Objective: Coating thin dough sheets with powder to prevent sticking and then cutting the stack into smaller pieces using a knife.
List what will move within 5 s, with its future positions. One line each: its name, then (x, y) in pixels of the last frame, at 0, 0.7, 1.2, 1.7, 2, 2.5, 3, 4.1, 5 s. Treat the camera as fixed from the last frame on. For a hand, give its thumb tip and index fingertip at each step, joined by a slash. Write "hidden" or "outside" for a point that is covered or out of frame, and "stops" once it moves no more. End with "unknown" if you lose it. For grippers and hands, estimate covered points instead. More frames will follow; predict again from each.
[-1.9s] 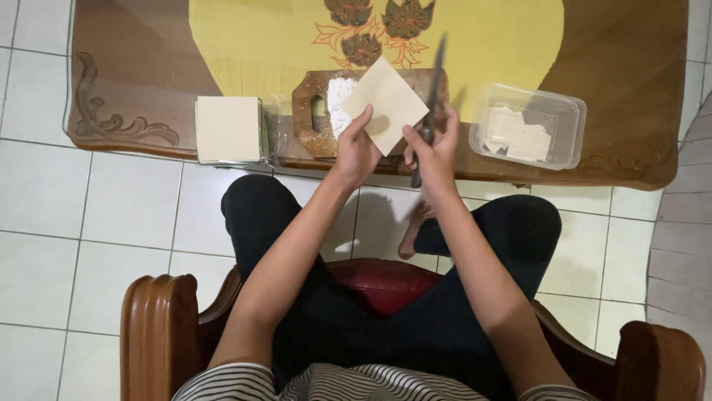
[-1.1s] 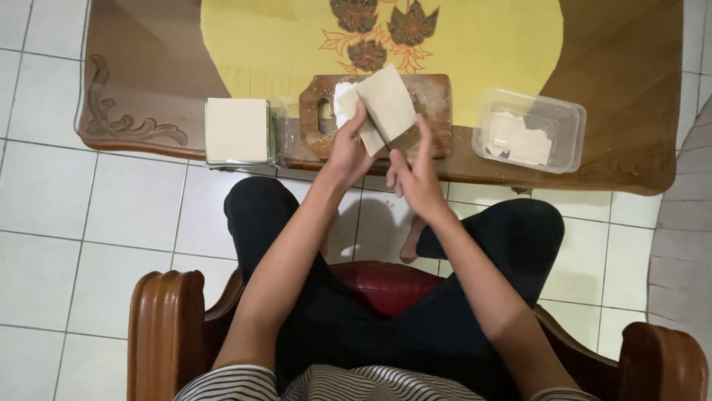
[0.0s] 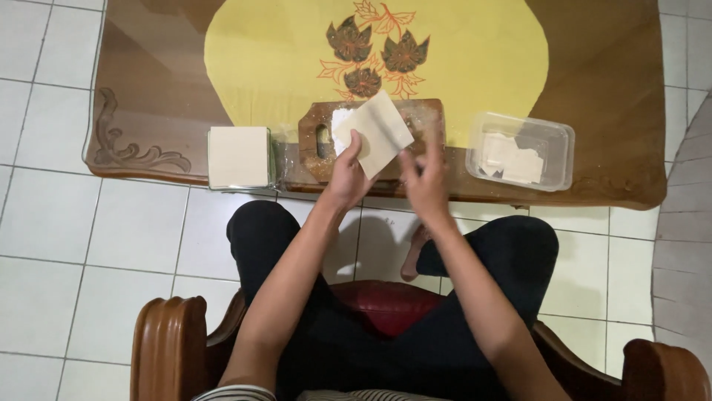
square pale dough sheet: (376, 133) (375, 130) (378, 133) (376, 133) (379, 135) (380, 135) (378, 136) (380, 138) (380, 153)
dark kitchen knife: (403, 150) (408, 140) (399, 152) (410, 142) (418, 142) (399, 150) (417, 143) (418, 142) (396, 160)
left hand: (357, 122)/(392, 121) (359, 123)/(389, 123) (359, 125)/(387, 125) (360, 123)/(386, 122) (360, 124)/(391, 124) (361, 128)/(392, 126) (356, 123)/(389, 119) (367, 130)/(385, 128) (377, 143)/(387, 102)
right hand: (402, 149)/(435, 112) (407, 139)/(443, 101) (402, 153)/(426, 122) (415, 142)/(442, 116) (421, 140)/(447, 114) (399, 151)/(424, 123) (418, 144)/(442, 117) (405, 153)/(432, 127) (402, 163)/(429, 128)

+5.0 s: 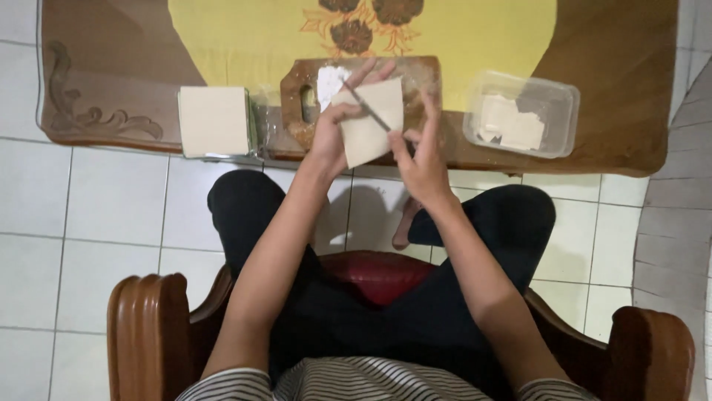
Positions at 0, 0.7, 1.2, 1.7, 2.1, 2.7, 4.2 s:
square pale dough sheet: (369, 119) (357, 97) (361, 102) (363, 102) (363, 107) (359, 104) (367, 93)
dark kitchen knife: (386, 127) (425, 99) (369, 124) (389, 113) (386, 114) (389, 113) (409, 118)
left hand: (366, 108)/(376, 60) (349, 100)/(372, 54) (357, 114)/(371, 54) (360, 111)/(364, 58) (361, 115)/(374, 75) (356, 108)/(365, 52) (357, 106)/(354, 105)
right hand: (393, 130)/(423, 90) (404, 116)/(433, 88) (375, 132)/(412, 84) (388, 116)/(428, 74) (391, 117)/(425, 81) (393, 113)/(420, 81) (400, 120)/(443, 86)

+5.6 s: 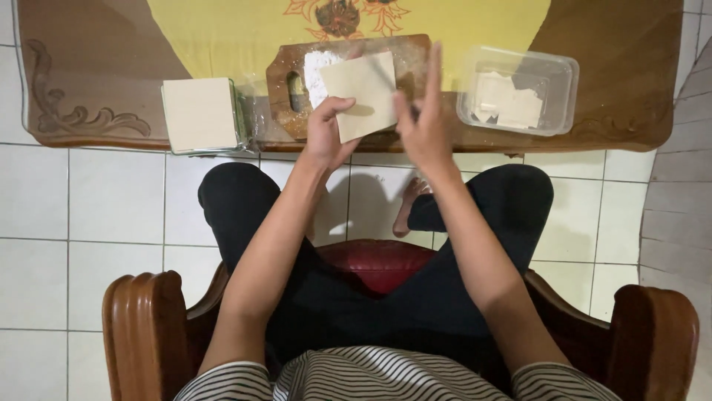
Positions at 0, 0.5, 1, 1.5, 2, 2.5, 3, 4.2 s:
square pale dough sheet: (362, 95) (361, 94) (363, 98) (363, 97) (381, 89) (378, 102) (369, 89) (345, 83)
dark kitchen knife: (403, 91) (396, 84) (380, 94) (405, 78) (451, 74) (435, 69) (369, 105) (380, 95)
left hand: (351, 102)/(365, 76) (355, 100)/(371, 80) (357, 102)/(360, 99) (357, 101)/(364, 53) (346, 84)/(375, 49) (373, 106)/(379, 91) (364, 103)/(366, 106) (343, 94)/(338, 61)
right hand: (394, 86)/(436, 45) (400, 86)/(436, 45) (383, 100)/(412, 56) (410, 85)/(443, 46) (414, 84)/(459, 54) (429, 80)/(466, 51) (375, 114)/(410, 63) (387, 102)/(412, 69)

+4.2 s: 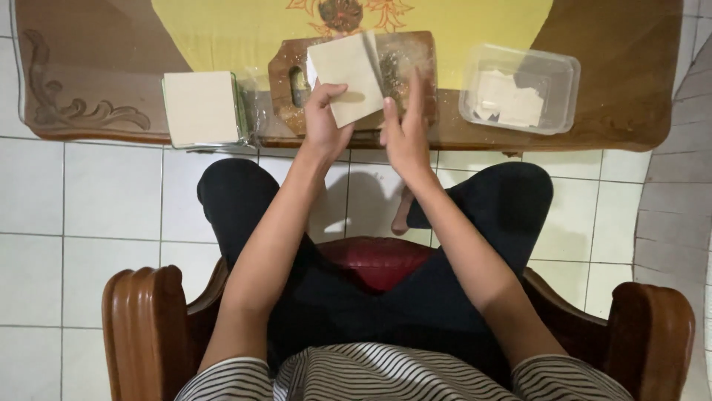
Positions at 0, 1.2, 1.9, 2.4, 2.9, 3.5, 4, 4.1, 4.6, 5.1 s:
square pale dough sheet: (346, 78) (355, 78) (347, 92) (360, 81) (356, 79) (353, 81) (353, 81) (355, 82) (347, 94) (360, 71)
dark kitchen knife: (383, 89) (381, 90) (384, 94) (366, 108) (374, 107) (377, 94) (403, 81) (410, 76) (384, 91) (376, 92)
left hand: (345, 89)/(340, 55) (352, 85)/(358, 72) (296, 54)/(362, 41) (353, 102)/(376, 81) (350, 93)/(368, 65) (349, 92)/(366, 68) (346, 87)/(357, 60) (350, 87)/(357, 40) (308, 53)/(353, 40) (352, 88)/(369, 83)
right hand: (390, 97)/(415, 64) (381, 96)/(410, 58) (365, 120)/(401, 65) (367, 111)/(407, 61) (375, 104)/(408, 54) (379, 99)/(406, 51) (404, 78)/(437, 43) (410, 77)/(438, 43) (365, 121)/(398, 64) (359, 119)/(412, 59)

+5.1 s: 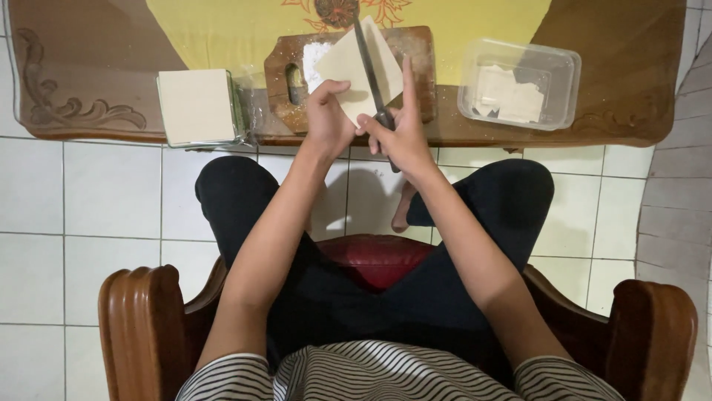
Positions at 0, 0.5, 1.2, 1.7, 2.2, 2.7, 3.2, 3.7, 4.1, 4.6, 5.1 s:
square pale dough sheet: (358, 70) (366, 76) (360, 80) (357, 81) (356, 81) (345, 96) (352, 77) (357, 81) (352, 82) (348, 83) (313, 72)
dark kitchen knife: (375, 91) (384, 92) (370, 97) (385, 92) (403, 81) (380, 94) (362, 107) (392, 86) (358, 100) (384, 93) (397, 103)
left hand: (350, 88)/(367, 83) (355, 87)/(369, 75) (352, 87)/(374, 88) (353, 88)/(376, 68) (349, 80)/(363, 59) (292, 56)/(346, 41) (343, 84)/(367, 43) (348, 91)/(366, 56) (349, 92)/(373, 51) (342, 86)/(344, 34) (294, 56)/(299, 27)
right hand: (357, 119)/(411, 58) (382, 100)/(432, 46) (372, 105)/(404, 50) (383, 90)/(409, 49) (400, 82)/(434, 41) (363, 129)/(403, 62) (367, 114)/(407, 62) (392, 83)/(432, 44) (365, 106)/(391, 61) (386, 96)/(410, 57) (392, 108)/(412, 74)

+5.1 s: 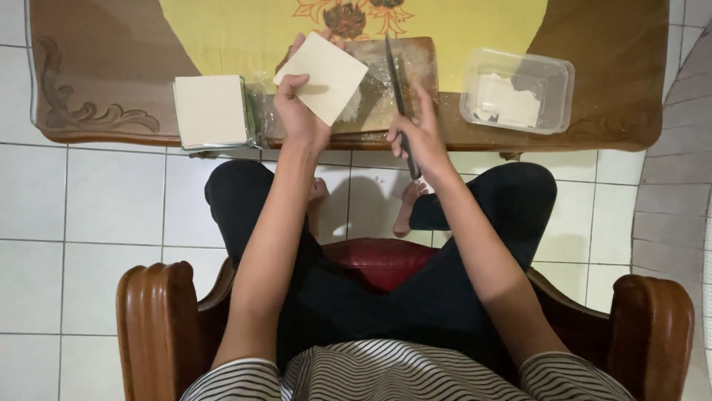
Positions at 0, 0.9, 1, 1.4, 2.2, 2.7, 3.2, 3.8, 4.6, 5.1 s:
square pale dough sheet: (322, 77) (307, 70) (309, 70) (304, 71) (310, 74) (312, 71) (317, 73) (313, 75) (308, 73) (279, 67)
dark kitchen knife: (400, 107) (406, 119) (394, 125) (400, 113) (395, 123) (386, 141) (392, 128) (387, 122) (373, 121) (389, 125)
left hand: (305, 61)/(308, 35) (276, 62)/(282, 31) (280, 64)/(281, 31) (281, 69)/(266, 35) (281, 58)/(280, 32) (287, 67)/(270, 32) (293, 68)/(278, 31) (289, 70)/(293, 31) (280, 68)/(298, 33) (248, 66)/(252, 27)
right hand: (396, 112)/(414, 80) (403, 128)/(413, 92) (396, 127)/(402, 95) (401, 126)/(403, 95) (396, 134)/(398, 102) (382, 149)/(393, 102) (384, 144)/(399, 96) (377, 133)/(388, 93) (371, 128)/(370, 99) (386, 134)/(388, 107)

